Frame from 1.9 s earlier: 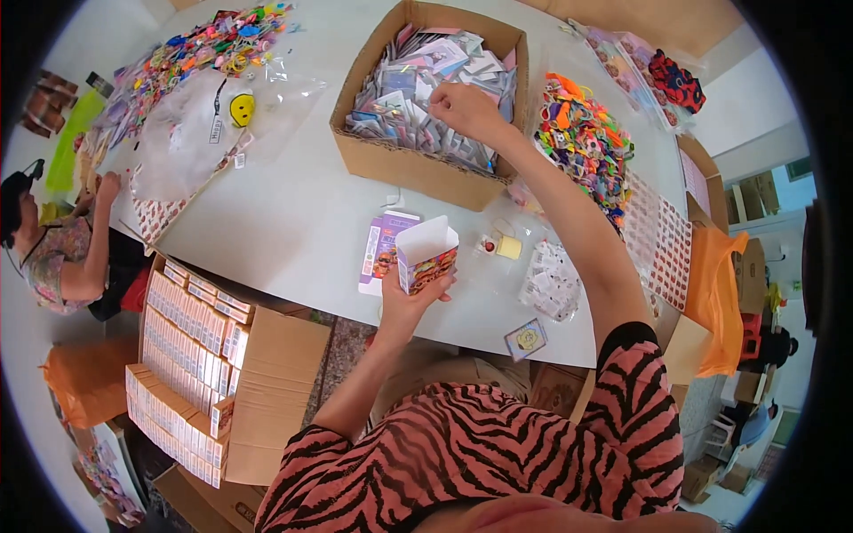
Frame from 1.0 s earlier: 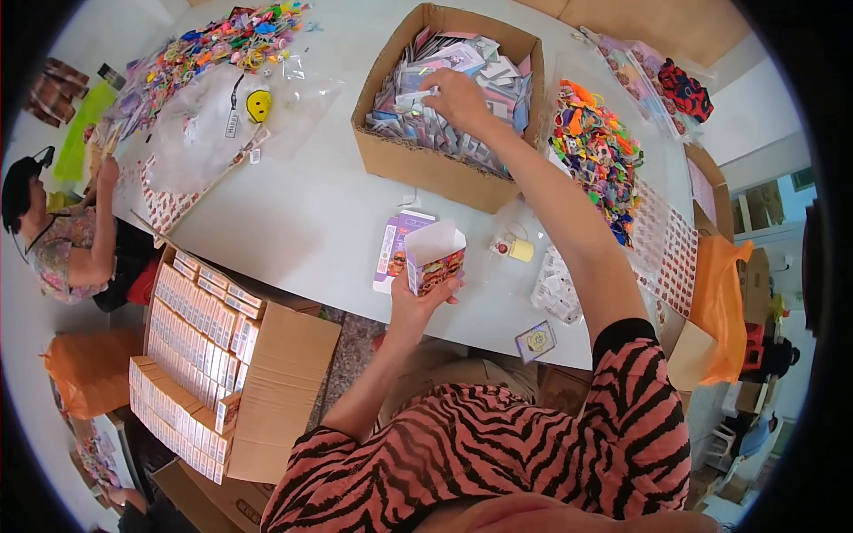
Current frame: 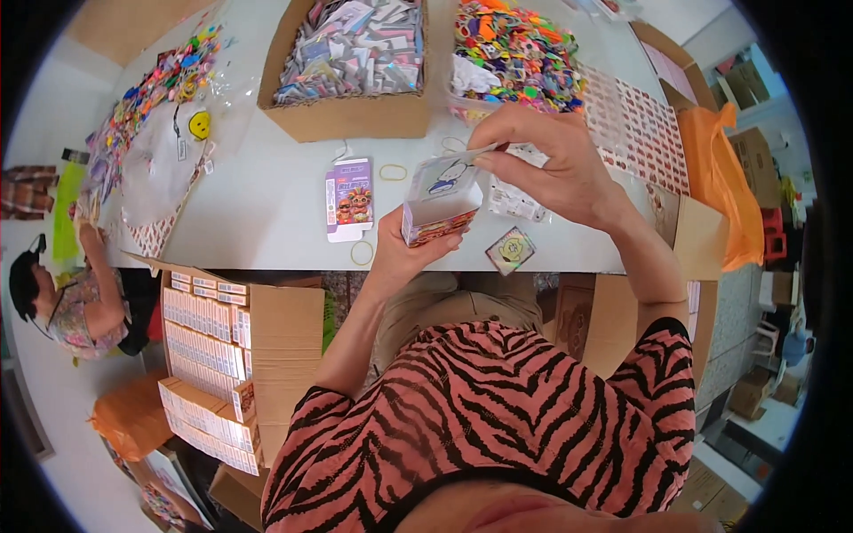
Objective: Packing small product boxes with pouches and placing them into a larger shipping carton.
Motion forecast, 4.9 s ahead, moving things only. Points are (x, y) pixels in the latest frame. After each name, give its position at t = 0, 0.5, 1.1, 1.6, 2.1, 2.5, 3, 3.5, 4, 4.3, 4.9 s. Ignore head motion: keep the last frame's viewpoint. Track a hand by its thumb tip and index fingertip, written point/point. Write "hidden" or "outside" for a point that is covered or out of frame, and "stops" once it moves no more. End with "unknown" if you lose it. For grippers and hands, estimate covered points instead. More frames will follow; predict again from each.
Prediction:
purple cartoon product box: (440, 219) (444, 222) (457, 197) (449, 192) (468, 189) (497, 187) (492, 205) (412, 190) (418, 208) (423, 211) (427, 214)
flat printed pouch: (446, 177) (439, 210) (456, 190) (448, 186) hidden hidden hidden hidden hidden hidden hidden
small white plastic toy: hidden hidden hidden hidden (533, 80) (521, 143) (508, 182) hidden hidden hidden hidden
left hand: (457, 238)/(453, 208) (464, 232)/(466, 208) (471, 216)/(470, 195) (464, 209)/(462, 191) (477, 209)/(477, 192) (508, 210)/(508, 191) (502, 223)/(505, 205) (434, 208)/(433, 189) (434, 227)/(434, 209) (438, 231)/(439, 211) (441, 233)/(442, 217)
right hand: (482, 162)/(474, 151) (488, 204)/(478, 175) (536, 86)/(526, 73) (522, 88)/(520, 84) (542, 81)/(537, 92) (535, 152)/(533, 153) (524, 193)/(520, 184) (522, 184)/(515, 168) (517, 184)/(518, 178) (519, 171)/(518, 163) (518, 172)/(516, 168)

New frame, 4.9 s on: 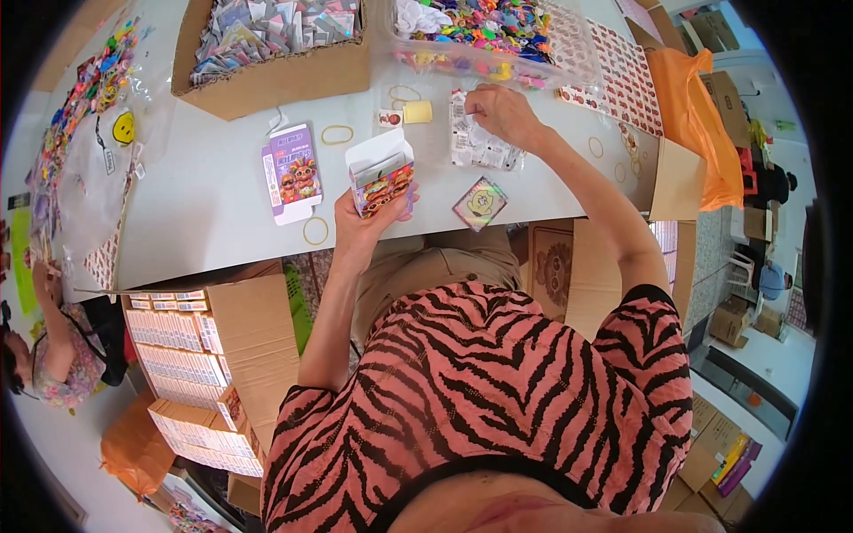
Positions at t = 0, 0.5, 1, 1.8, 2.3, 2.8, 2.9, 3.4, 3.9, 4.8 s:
purple cartoon product box: (381, 177) (418, 184) (420, 192) (398, 190) (407, 190) (407, 191) (408, 187) (428, 197) (452, 226) (457, 271)
small white sachet: (469, 116) (453, 153) (423, 175) hidden hidden hidden hidden hidden hidden hidden
small picture card: (391, 117) (391, 117) (391, 117) (393, 113) (410, 178) hidden hidden hidden hidden hidden
left hand: (400, 197)/(399, 177) (431, 202)/(423, 179) (438, 206)/(431, 187) (412, 213)/(405, 186) (424, 206)/(419, 182) (430, 207)/(425, 181) (429, 207)/(426, 179) (434, 212)/(438, 184) (435, 243)/(415, 199) (436, 257)/(434, 241)
right hand: (478, 115)/(475, 112) (459, 144)/(460, 135) (445, 170)/(430, 165) (392, 115)/(400, 106) (428, 174)/(422, 168) (427, 184)/(413, 171) (439, 176)/(419, 149) (450, 202)/(442, 162) (472, 220)/(461, 196) (472, 257)/(463, 241)

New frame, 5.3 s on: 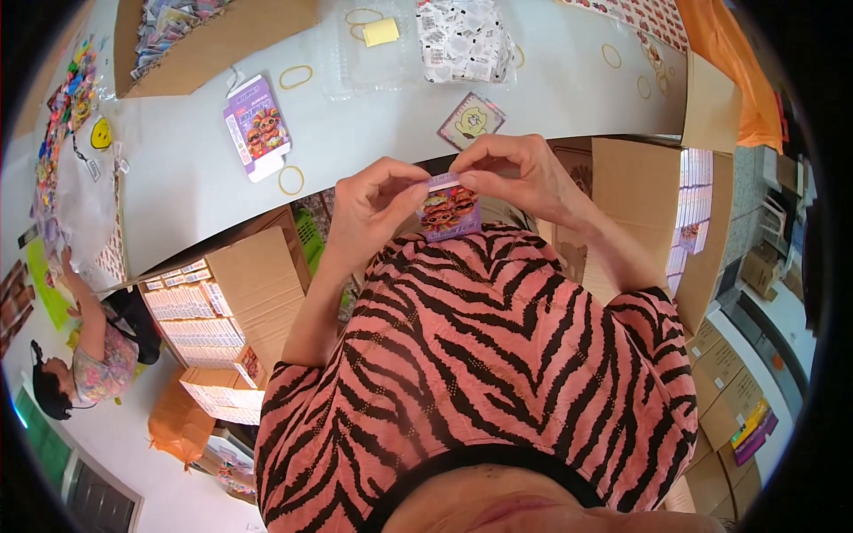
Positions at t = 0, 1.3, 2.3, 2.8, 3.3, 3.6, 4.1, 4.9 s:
purple cartoon product box: (448, 208) (450, 212) (468, 140) (484, 138) (586, 44) (600, 46) stops
purple cartoon product box: (259, 127) (259, 127) (259, 127) (259, 127) (259, 127) (264, 109) (244, 116) (418, 137)
left hand: (421, 189)/(421, 178) (425, 209)/(425, 191) (468, 192)/(439, 91) (468, 182)/(438, 95) (303, 141)/(249, 116) (288, 117)/(225, 117) (265, 114)/(201, 116) (380, 146)/(421, 92)
right hand: (467, 178)/(460, 175) (476, 206)/(461, 189) (486, 128)/(474, 101) (482, 135)/(472, 90) (589, 43)/(597, 29) (602, 47)/(610, 26) (541, 53)/(532, 30) (426, 82)/(417, 77)

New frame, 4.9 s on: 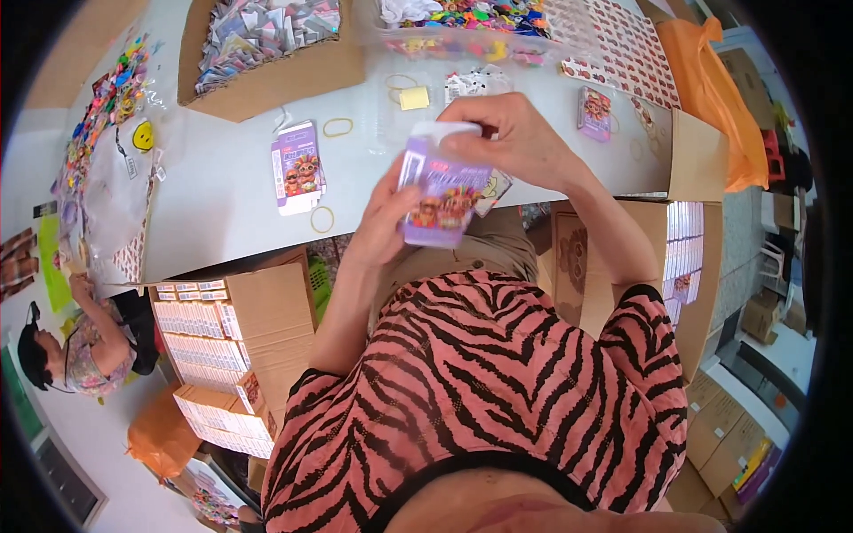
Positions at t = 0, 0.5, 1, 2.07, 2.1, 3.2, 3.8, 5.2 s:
purple cartoon product box: (441, 191) (437, 155) (440, 161) (454, 203) (454, 206) (464, 232) (461, 263) (453, 257)
left hand: (413, 193)/(445, 155) (468, 187)/(396, 128) (462, 175)/(404, 121) (444, 202)/(414, 170) (443, 205)/(407, 169) (475, 248)/(458, 206) (470, 259)/(456, 230) (436, 238)/(427, 211)
right hand: (451, 146)/(443, 141) (468, 125)/(462, 104) (457, 174)/(455, 146) (477, 189)/(460, 158) (474, 194)/(457, 164) (479, 203)/(465, 191) (484, 239)/(454, 224) (473, 233)/(462, 206)

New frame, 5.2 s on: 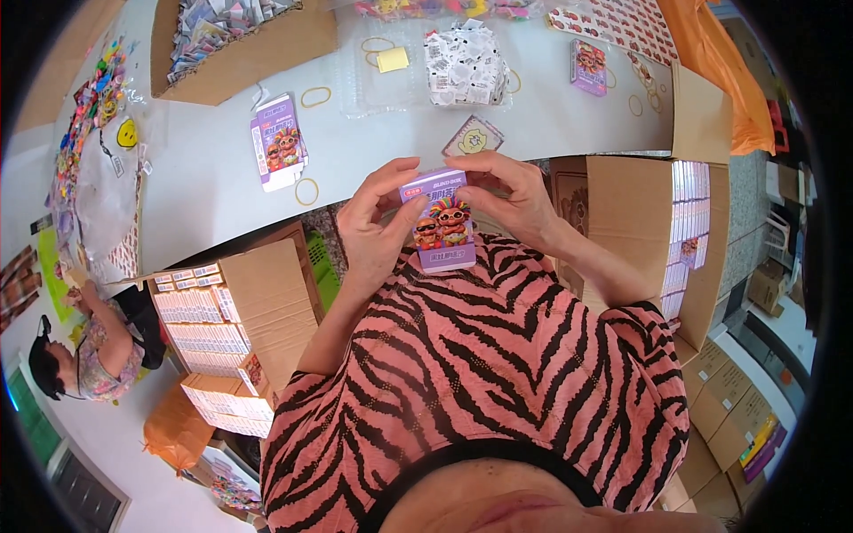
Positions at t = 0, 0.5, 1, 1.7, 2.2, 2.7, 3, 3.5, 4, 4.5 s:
purple cartoon product box: (440, 220) (440, 219) (435, 193) (430, 198) (436, 189) (449, 195) (453, 205) (455, 210) (440, 214) (444, 213)
left hand: (422, 201)/(411, 173) (419, 194)/(414, 177) (455, 201)/(445, 167) (450, 202)/(445, 171) (449, 185)/(441, 155) (458, 188)/(451, 159) (463, 197)/(456, 165) (461, 197)/(452, 152) (425, 167)/(458, 174) (433, 186)/(457, 174)
right hand: (462, 194)/(448, 165) (460, 189)/(445, 167) (463, 162)/(442, 138) (460, 156)/(437, 145) (463, 156)/(450, 134) (465, 157)/(453, 145) (467, 170)/(452, 156) (453, 179)/(424, 161) (483, 174)/(444, 154) (484, 182)/(437, 143)

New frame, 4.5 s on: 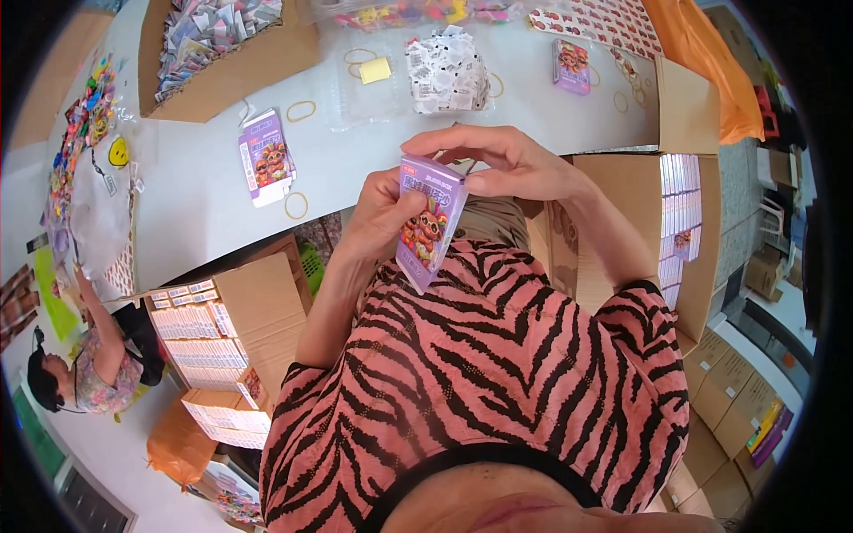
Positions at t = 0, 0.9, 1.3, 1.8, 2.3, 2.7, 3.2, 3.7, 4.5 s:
purple cartoon product box: (429, 221) (427, 171) (425, 170) (425, 168) (420, 167) (442, 181) (395, 152) (273, 135) (355, 135)
left hand: (417, 195)/(441, 181) (451, 196)/(412, 141) (450, 195)/(406, 136) (450, 185)/(403, 129) (440, 171)/(392, 119) (411, 223)/(411, 122) (431, 168)/(419, 135) (265, 133)/(303, 108) (326, 170)/(302, 147)
right hand: (467, 189)/(419, 152) (459, 176)/(438, 151) (459, 172)/(435, 143) (453, 175)/(436, 140) (433, 172)/(419, 148) (457, 131)/(440, 132) (438, 152)/(435, 142) (345, 103)/(333, 91) (377, 121)/(353, 92)

